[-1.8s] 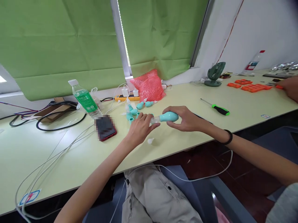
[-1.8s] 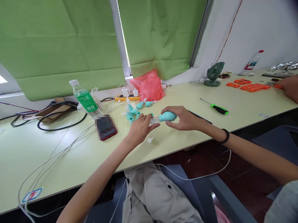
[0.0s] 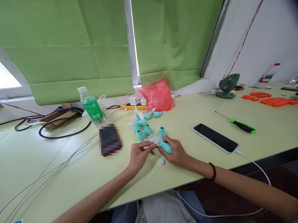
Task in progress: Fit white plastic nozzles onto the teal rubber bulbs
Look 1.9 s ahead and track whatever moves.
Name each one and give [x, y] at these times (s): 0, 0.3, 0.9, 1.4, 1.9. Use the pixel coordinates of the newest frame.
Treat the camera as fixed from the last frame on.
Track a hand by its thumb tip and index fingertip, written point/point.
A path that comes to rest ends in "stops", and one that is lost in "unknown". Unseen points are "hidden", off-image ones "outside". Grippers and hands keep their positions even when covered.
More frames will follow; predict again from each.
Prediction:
teal rubber bulb: [166, 147] [164, 147] [167, 143] [163, 153] [174, 130]
white plastic nozzle: [157, 141] [157, 141] [159, 138] [153, 149] [152, 146]
left hand: [157, 144]/[159, 146] [155, 144]/[156, 150] [149, 144]/[151, 147] [155, 145]/[151, 155] [156, 147]/[152, 147]
right hand: [160, 149]/[165, 148] [160, 147]/[163, 147] [162, 143]/[165, 141] [157, 156]/[159, 155] [169, 133]/[169, 130]

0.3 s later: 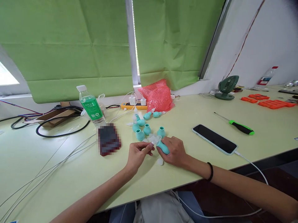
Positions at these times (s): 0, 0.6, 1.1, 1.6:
teal rubber bulb: [163, 147] [167, 143] [162, 153] [173, 130]
white plastic nozzle: [156, 141] [159, 138] [152, 149] [151, 146]
left hand: [154, 144]/[156, 150] [148, 144]/[150, 147] [155, 145]/[150, 155] [155, 148]/[151, 147]
right hand: [159, 147]/[162, 147] [161, 143]/[164, 141] [156, 156]/[158, 155] [169, 133]/[169, 130]

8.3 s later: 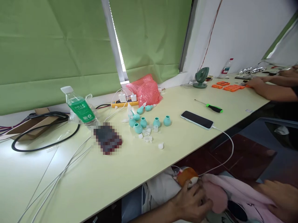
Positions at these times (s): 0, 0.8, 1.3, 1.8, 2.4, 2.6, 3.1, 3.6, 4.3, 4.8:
teal rubber bulb: [136, 117] [136, 117] [136, 117] [136, 117] [136, 117] [136, 117] [136, 117] [136, 117] [134, 100] [159, 132]
white plastic nozzle: hidden hidden hidden hidden hidden hidden hidden [127, 119] [122, 104] [149, 132]
left hand: [206, 212]/[216, 201] [187, 193]/[185, 181] [155, 143]/[154, 141] [152, 140]/[153, 139] [150, 139]/[151, 140] [148, 138]/[151, 138] [148, 135]/[150, 133] [123, 116]/[124, 114] [126, 106]/[124, 103] [147, 133]/[145, 132]

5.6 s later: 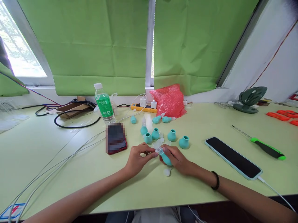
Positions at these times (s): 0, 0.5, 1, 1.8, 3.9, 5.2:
teal rubber bulb: [166, 159] [164, 159] [168, 160] [167, 160] [171, 146] [171, 146]
white plastic nozzle: [160, 151] [159, 150] [163, 147] [155, 158] hidden hidden
left hand: [157, 154]/[158, 153] [157, 151]/[158, 154] [152, 149]/[153, 152] [162, 163]/[156, 160] [163, 173]/[170, 161] [163, 172]/[168, 162]
right hand: [164, 149]/[161, 159] [162, 151]/[159, 155] [167, 147]/[163, 156] [160, 164]/[159, 158] unknown

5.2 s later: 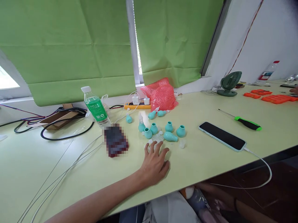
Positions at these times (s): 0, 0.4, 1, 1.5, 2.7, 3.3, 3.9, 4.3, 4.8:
teal rubber bulb: [142, 128] [142, 128] [142, 128] [142, 128] [142, 128] [142, 128] [154, 130] [158, 150] [163, 148]
teal rubber bulb: [148, 133] [150, 134] [148, 135] [146, 138] [142, 135] [140, 135] stops
white plastic nozzle: [141, 119] [141, 119] [141, 119] [141, 119] [141, 119] [141, 119] [156, 110] [150, 145] [155, 146]
left hand: [167, 162]/[170, 152] [159, 145]/[161, 135] [148, 134]/[150, 128] [148, 135]/[151, 132] [145, 134]/[146, 129] [142, 133]/[144, 129] [141, 134]/[143, 129] [143, 132]/[145, 124] [155, 139]/[150, 149]

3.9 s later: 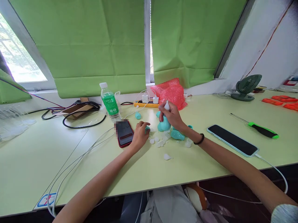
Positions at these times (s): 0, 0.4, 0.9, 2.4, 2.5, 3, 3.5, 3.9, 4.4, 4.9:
teal rubber bulb: [163, 125] [164, 144] [169, 143] [172, 138] [172, 137] [171, 137] [171, 140] [170, 141] [168, 140] [171, 136]
white plastic nozzle: [166, 107] [158, 139] [162, 141] [166, 128] [166, 127] [163, 131] [164, 133] [164, 133] [164, 133] [165, 128]
left hand: [148, 130]/[151, 125] [150, 127]/[154, 121] [162, 134]/[157, 143] [172, 154]/[179, 151] [166, 148]/[173, 144] [163, 138]/[163, 135] [161, 136]/[166, 133] [162, 135]/[164, 135] [160, 134]/[161, 133] [162, 138]/[162, 138]
right hand: [160, 107]/[161, 109] [159, 144]/[155, 137] [161, 145]/[159, 137] [167, 130]/[166, 127] [167, 129]/[166, 126] [164, 134]/[163, 130] [165, 130]/[163, 131] [164, 132]/[164, 132] [164, 132]/[163, 132] [169, 126]/[168, 128]

